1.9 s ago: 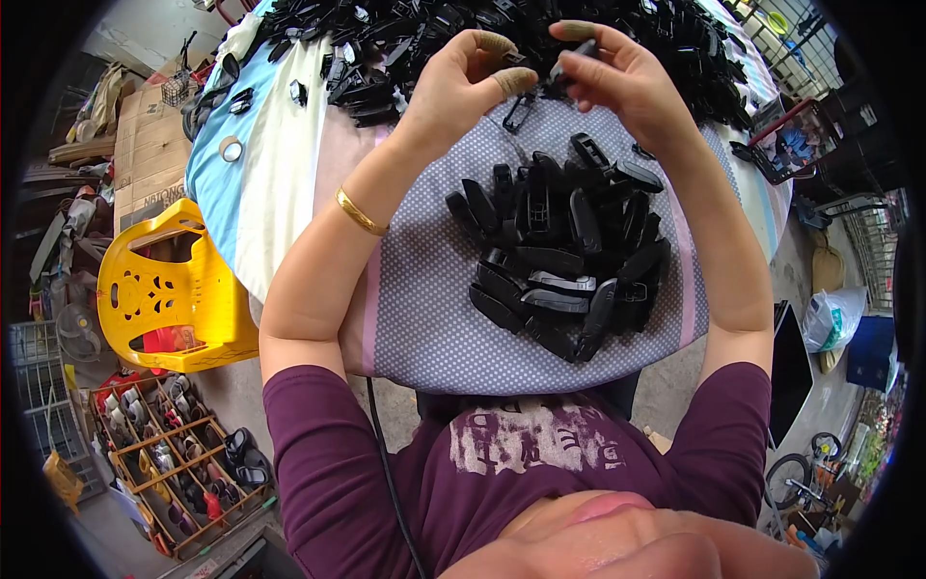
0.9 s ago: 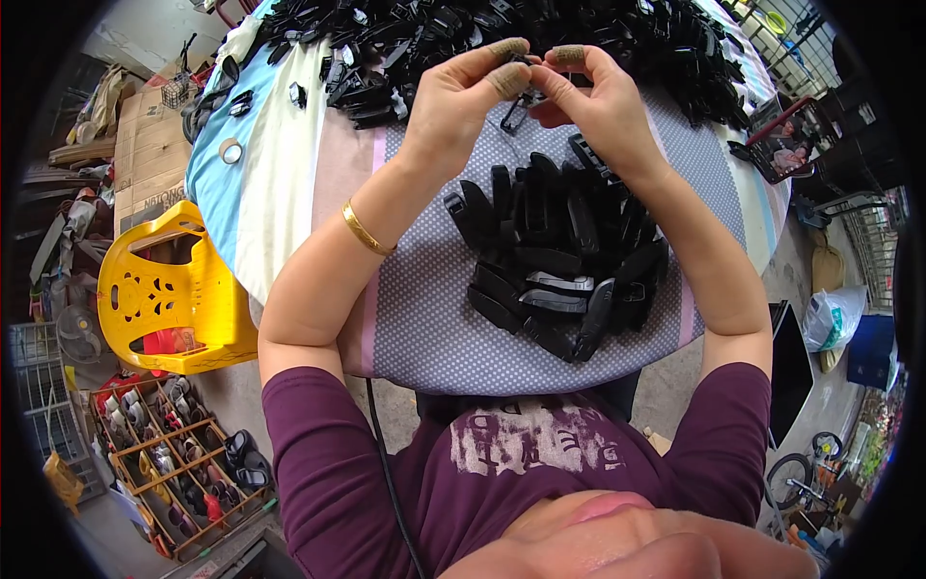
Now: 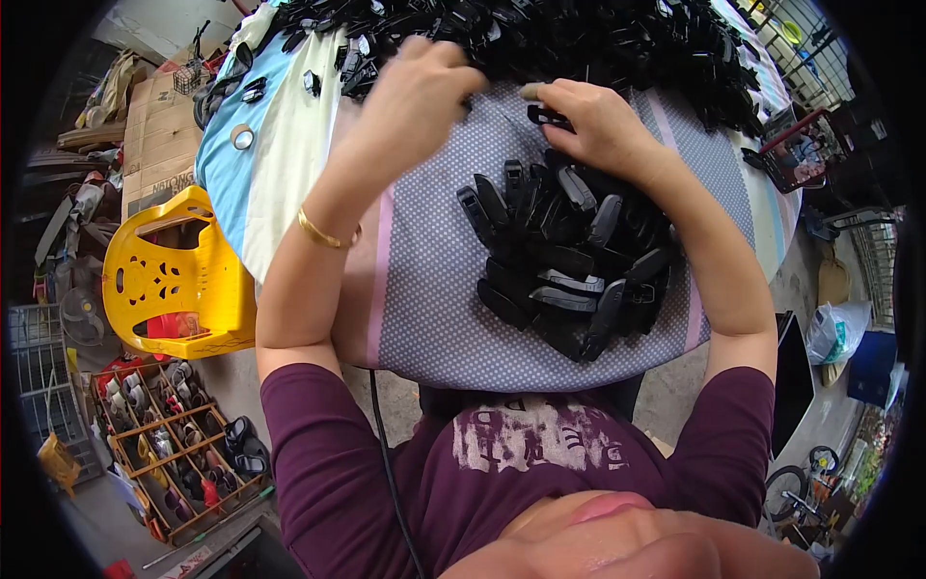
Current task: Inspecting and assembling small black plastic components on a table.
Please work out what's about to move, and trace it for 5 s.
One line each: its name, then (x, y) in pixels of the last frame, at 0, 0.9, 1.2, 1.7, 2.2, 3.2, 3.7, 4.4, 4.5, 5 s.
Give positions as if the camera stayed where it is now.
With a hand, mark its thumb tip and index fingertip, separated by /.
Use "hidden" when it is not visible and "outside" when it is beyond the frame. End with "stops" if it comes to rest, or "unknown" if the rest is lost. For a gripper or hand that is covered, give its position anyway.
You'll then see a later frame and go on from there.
black plastic clip: (466, 101) (514, 63) (505, 62) (522, 77) (522, 99) hidden hidden hidden hidden hidden
black plastic clip cover: (548, 117) (535, 76) (537, 74) (536, 83) hidden hidden hidden hidden hidden hidden
black plastic clip: hidden hidden hidden hidden hidden (524, 73) (525, 81) (564, 179) hidden hidden
left hand: (455, 99)/(474, 82) (502, 78)/(504, 51) (495, 71)/(497, 42) (502, 72)/(507, 40) (541, 115)/(549, 52) (502, 75)/(513, 53) (508, 77)/(520, 58) (569, 207)/(580, 164) (556, 192)/(594, 152) (422, 97)/(412, 60)
right hand: (549, 128)/(530, 96) (544, 93)/(541, 66) (542, 98)/(543, 72) (535, 95)/(546, 66) (538, 115)/(513, 77) (552, 77)/(539, 49) (536, 85)/(532, 59) (544, 109)/(522, 79) (536, 114)/(519, 94) (552, 150)/(514, 121)

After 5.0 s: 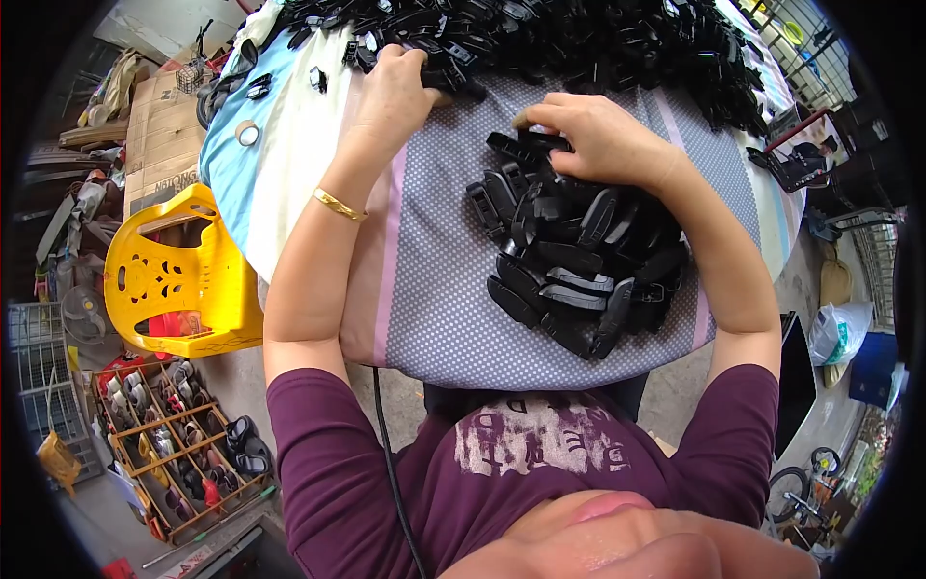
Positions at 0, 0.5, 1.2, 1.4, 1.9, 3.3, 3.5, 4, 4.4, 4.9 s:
black plastic clip: (437, 81) (481, 77) (512, 60) (511, 61) (527, 68) hidden hidden hidden hidden hidden
black plastic clip cover: (543, 140) (554, 73) (546, 74) (545, 72) (555, 87) hidden hidden hidden hidden hidden
black plastic clip: hidden hidden hidden hidden hidden (509, 109) (500, 74) (535, 91) (533, 85) (532, 77)
black plastic clip cover: hidden hidden hidden hidden hidden (644, 46) (644, 29) (556, 82) (553, 65) (547, 78)
left hand: (429, 95)/(419, 58) (469, 81)/(484, 58) (517, 67)/(531, 57) (518, 78)/(520, 46) (527, 83)/(523, 50) (504, 118)/(516, 96) (495, 71)/(502, 65) (532, 96)/(542, 76) (533, 94)/(533, 65) (528, 96)/(523, 63)
right hand: (559, 148)/(522, 119) (552, 96)/(545, 64) (544, 102)/(545, 68) (541, 99)/(545, 65) (544, 104)/(552, 73) (641, 51)/(642, 32) (664, 34)/(651, 19) (562, 99)/(548, 67) (559, 83)/(547, 45) (559, 96)/(550, 59)

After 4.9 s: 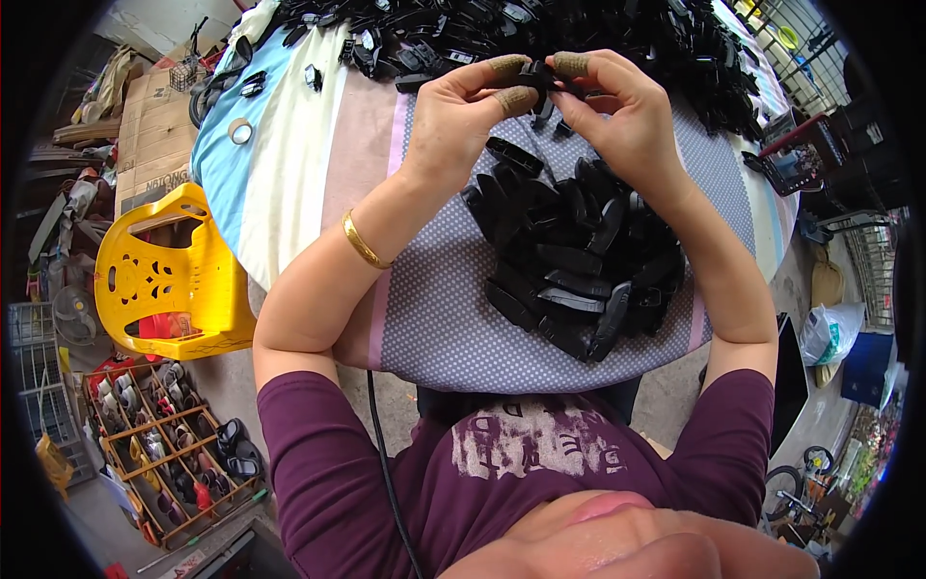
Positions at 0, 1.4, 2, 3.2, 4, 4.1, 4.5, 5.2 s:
black plastic clip: hidden (501, 102) (520, 82) (539, 91) hidden hidden hidden hidden
black plastic clip cover: hidden (540, 103) (542, 82) (552, 99) hidden hidden hidden hidden
black plastic clip: hidden hidden hidden hidden (562, 121) (562, 121) (535, 94) (559, 80)
black plastic clip cover: hidden hidden hidden hidden (613, 70) (613, 70) (627, 76) (583, 72)
left hand: (527, 97)/(523, 64) (488, 103)/(505, 81) (532, 101)/(524, 70) (524, 87)/(535, 57) (566, 133)/(562, 115) (565, 132)/(561, 115) (548, 110)/(551, 83) (568, 95)/(566, 64)
right hand: (558, 98)/(551, 60) (551, 125)/(548, 101) (543, 95)/(551, 70) (539, 125)/(540, 104) (626, 74)/(611, 55) (621, 76)/(609, 58) (629, 83)/(622, 74) (596, 69)/(596, 57)

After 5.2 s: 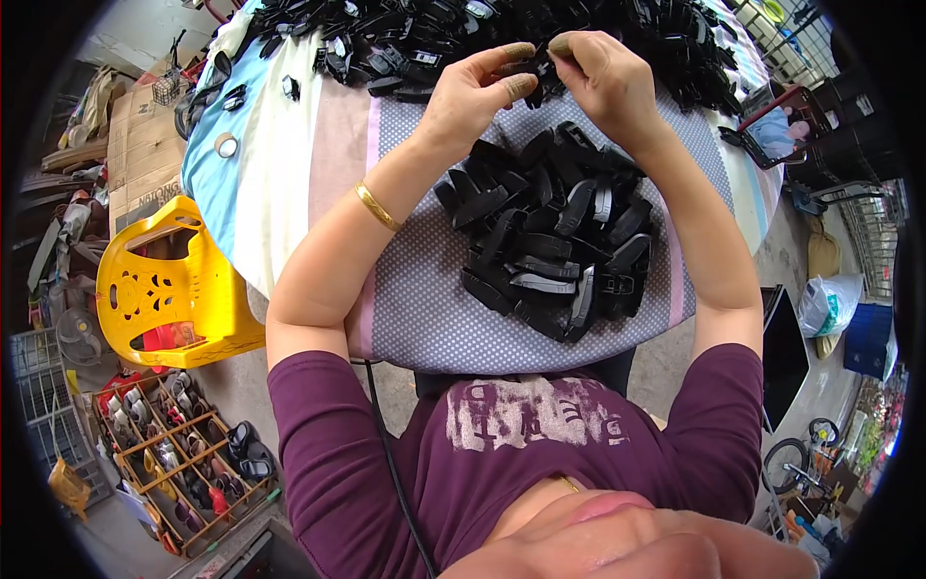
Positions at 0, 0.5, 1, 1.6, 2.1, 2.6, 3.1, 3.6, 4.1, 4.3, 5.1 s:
black plastic clip: (527, 69) (529, 72) (513, 59) (524, 59) (531, 64) (563, 156) (529, 220) stops
black plastic clip cover: (548, 61) (543, 74) (528, 67) (537, 67) (542, 73) hidden hidden hidden hidden hidden hidden
black plastic clip: hidden hidden hidden hidden hidden hidden (513, 71) (525, 61) (503, 49) (511, 45) (528, 56)
black plastic clip cover: hidden hidden hidden hidden hidden hidden (585, 52) (548, 50) (571, 33) (550, 38) (541, 64)
left hand: (533, 85)/(531, 54) (534, 82)/(534, 58) (517, 67)/(516, 39) (524, 69)/(517, 36) (514, 58)/(523, 20) (568, 175)/(588, 138) (522, 87)/(518, 62) (533, 74)/(531, 52) (515, 61)/(512, 39) (516, 62)/(516, 37) (510, 54)/(523, 31)
right hand: (561, 57)/(560, 45) (555, 66)/(543, 46) (536, 75)/(517, 47) (534, 76)/(532, 50) (525, 98)/(514, 64) (615, 53)/(594, 38) (591, 54)/(587, 46) (550, 46)/(553, 33) (563, 42)/(559, 14) (559, 44)/(539, 25) (526, 84)/(525, 75)

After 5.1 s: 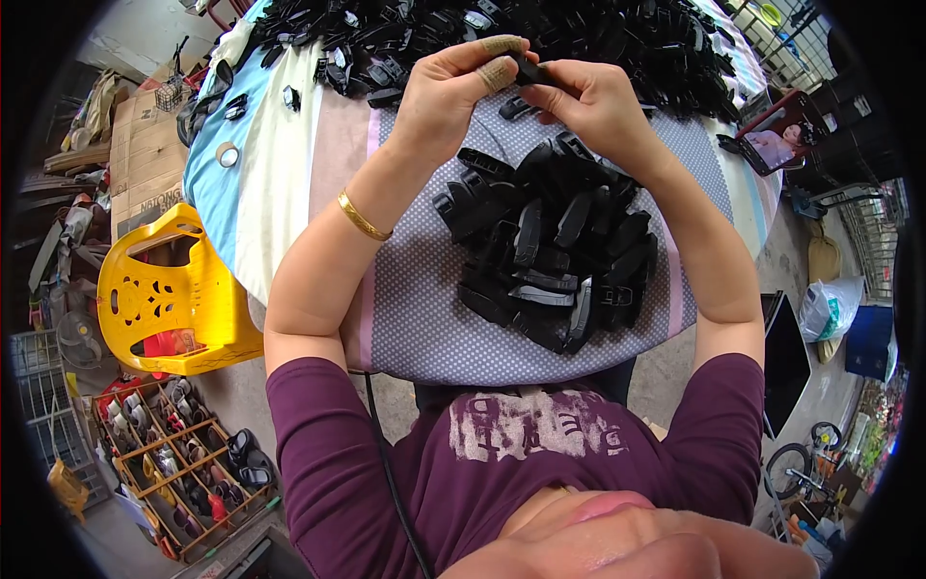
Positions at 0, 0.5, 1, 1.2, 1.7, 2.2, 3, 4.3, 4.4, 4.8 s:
black plastic clip: (524, 68) (562, 180) hidden hidden hidden hidden hidden hidden hidden hidden
black plastic clip: hidden (563, 109) (571, 109) (491, 40) (507, 69) (516, 67) (513, 66) (513, 148) stops
black plastic clip cover: hidden hidden (611, 63) (530, 83) (557, 59) (534, 74) hidden hidden hidden hidden
black plastic clip: hidden hidden hidden hidden hidden hidden (514, 111) (536, 71) (531, 67) (537, 63)
left hand: (506, 66)/(519, 43) (570, 214)/(583, 177) (559, 112)/(569, 94) (507, 58)/(499, 36) (516, 93)/(512, 63) (512, 88)/(507, 59) (515, 88)/(517, 59) (523, 73)/(533, 54) (514, 69)/(528, 48) (511, 66)/(525, 48)
right hand: (523, 96)/(522, 86) (636, 99)/(627, 80) (611, 92)/(608, 77) (550, 102)/(531, 84) (566, 43)/(553, 31) (539, 63)/(526, 61) (543, 90)/(536, 86) (554, 85)/(540, 44) (570, 50)/(564, 44) (571, 42)/(554, 65)

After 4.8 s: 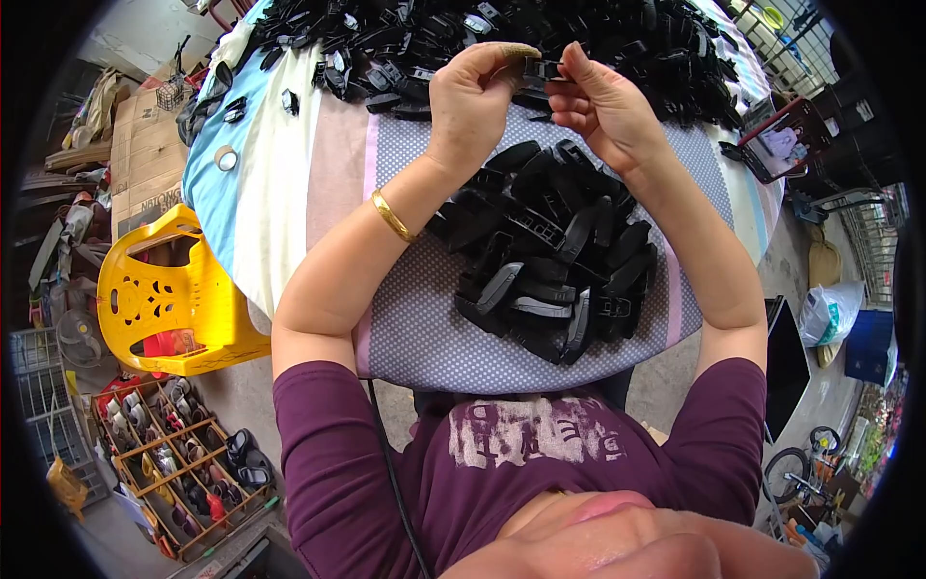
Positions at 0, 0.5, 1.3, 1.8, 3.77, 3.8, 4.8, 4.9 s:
black plastic clip: (538, 69) (537, 61) (542, 50) (538, 49) (535, 62) (533, 59) (546, 71) (547, 71)
left hand: (512, 71)/(527, 53) (541, 78)/(533, 41) (541, 79)/(540, 39) (533, 72)/(536, 34) (512, 53)/(526, 43) (512, 53)/(526, 42) (534, 63)/(545, 43) (538, 63)/(549, 44)
right hand: (574, 48)/(556, 71) (561, 61)/(539, 74) (585, 47)/(558, 59) (578, 51)/(552, 62) (549, 85)/(547, 54) (549, 82)/(548, 53) (537, 99)/(536, 85) (539, 101)/(538, 83)

